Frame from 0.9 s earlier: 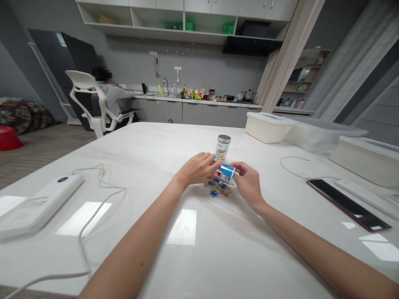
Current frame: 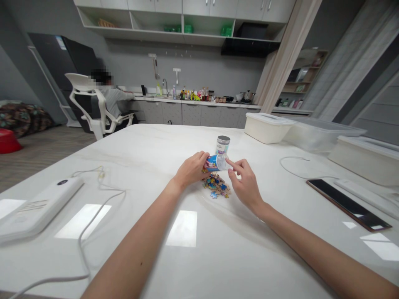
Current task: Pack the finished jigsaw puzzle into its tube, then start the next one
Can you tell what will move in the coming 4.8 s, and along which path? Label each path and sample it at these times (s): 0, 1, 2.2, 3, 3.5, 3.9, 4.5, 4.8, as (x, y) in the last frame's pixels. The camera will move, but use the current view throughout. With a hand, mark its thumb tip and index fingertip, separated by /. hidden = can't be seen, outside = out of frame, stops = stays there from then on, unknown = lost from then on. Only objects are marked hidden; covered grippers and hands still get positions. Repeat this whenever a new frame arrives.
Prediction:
SpongeBob picture sheet: (211, 164) (218, 165) (220, 168) (217, 162) (208, 169) (212, 170) (214, 165) (214, 165)
left hand: (208, 169)/(209, 160) (213, 172)/(212, 165) (212, 174)/(213, 166) (213, 169)/(217, 158) (204, 179)/(213, 169) (206, 178)/(216, 172) (221, 177)/(218, 157) (217, 169)/(217, 158)
right hand: (230, 169)/(224, 159) (235, 171)/(224, 165) (230, 166)/(228, 164) (232, 164)/(229, 161) (226, 174)/(215, 168) (230, 178)/(216, 166) (222, 181)/(221, 181) (220, 180)/(222, 184)

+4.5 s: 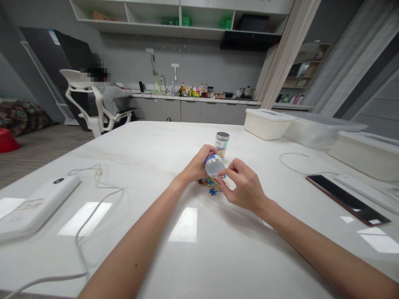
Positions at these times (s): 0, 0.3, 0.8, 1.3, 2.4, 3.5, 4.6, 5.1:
clear plastic puzzle tube: (213, 162) (212, 162) (212, 162) (212, 162) (216, 161) (194, 143) (188, 154) (188, 154)
SpongeBob picture sheet: (213, 162) (212, 162) (212, 162) (213, 163) (219, 162) (228, 155) (205, 198) (185, 195)
left hand: (220, 173)/(217, 154) (215, 166)/(216, 155) (209, 167)/(213, 156) (209, 161)/(214, 155) (211, 158)/(217, 152) (188, 152)/(189, 141) (215, 180)/(214, 172) (180, 186)/(176, 172)
right hand: (220, 178)/(220, 178) (219, 177)/(220, 180) (219, 177)/(219, 177) (219, 179)/(217, 177) (219, 170)/(220, 175) (236, 170)/(236, 168) (216, 178)/(227, 183) (202, 188)/(206, 179)

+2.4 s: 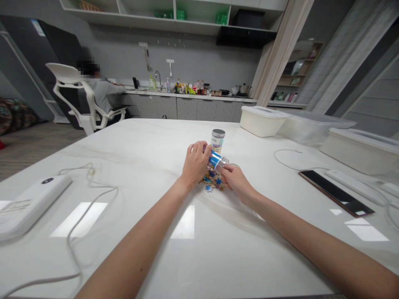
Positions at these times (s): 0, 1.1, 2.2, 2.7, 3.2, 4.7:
clear plastic puzzle tube: (212, 158) (189, 141) (183, 151) stops
SpongeBob picture sheet: (214, 159) (223, 153) (199, 197) (178, 196) (171, 205) (183, 216)
left hand: (207, 155)/(212, 150) (184, 149)/(184, 138) (210, 177)/(209, 169) (176, 184)/(171, 170) (167, 189)/(162, 177) (196, 181)/(193, 174)
right hand: (214, 167)/(216, 172) (231, 167)/(232, 165) (212, 176)/(222, 179) (198, 185)/(201, 177) (198, 196)/(193, 191) (213, 176)/(206, 175)

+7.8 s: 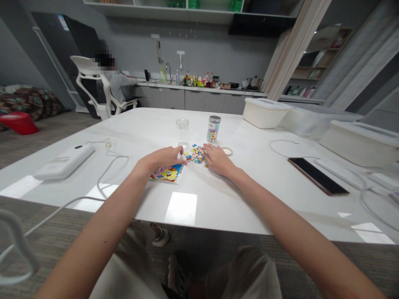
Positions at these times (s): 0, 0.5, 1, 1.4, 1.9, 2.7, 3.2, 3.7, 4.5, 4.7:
left hand: (188, 161)/(184, 156) (187, 160)/(187, 158) (192, 160)/(193, 161) (190, 162)/(193, 164) (189, 154)/(193, 156) (191, 163)/(192, 161) (190, 163)/(186, 163) (188, 163)/(185, 163) (188, 159)/(188, 158) (188, 160)/(190, 158)
right hand: (205, 155)/(200, 150) (201, 161)/(195, 159) (201, 159)/(198, 157) (200, 157)/(197, 160) (202, 157)/(195, 158) (203, 159)/(197, 160) (203, 156)/(198, 157) (199, 168)/(194, 168) (205, 156)/(200, 156) (202, 158)/(199, 156)

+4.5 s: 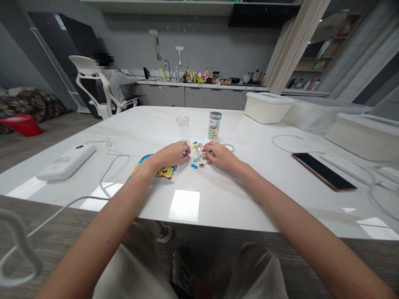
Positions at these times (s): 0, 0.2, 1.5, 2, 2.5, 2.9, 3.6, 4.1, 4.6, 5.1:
right hand: (206, 154)/(202, 153) (204, 156)/(201, 153) (207, 159)/(201, 163) (210, 158)/(202, 161) (209, 155)/(203, 156) (208, 156)/(202, 157) (201, 156)/(197, 154) (204, 155)/(201, 154) stops

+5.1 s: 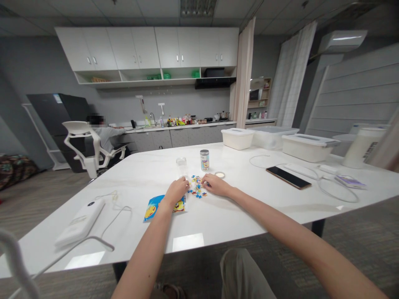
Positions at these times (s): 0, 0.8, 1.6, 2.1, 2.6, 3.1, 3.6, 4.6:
left hand: (188, 186)/(188, 188) (189, 185)/(190, 188) (188, 185)/(189, 188) (187, 186)/(185, 189) (196, 188)/(197, 186) (194, 187)/(194, 189) (194, 187)/(193, 189) (197, 187)/(197, 187)

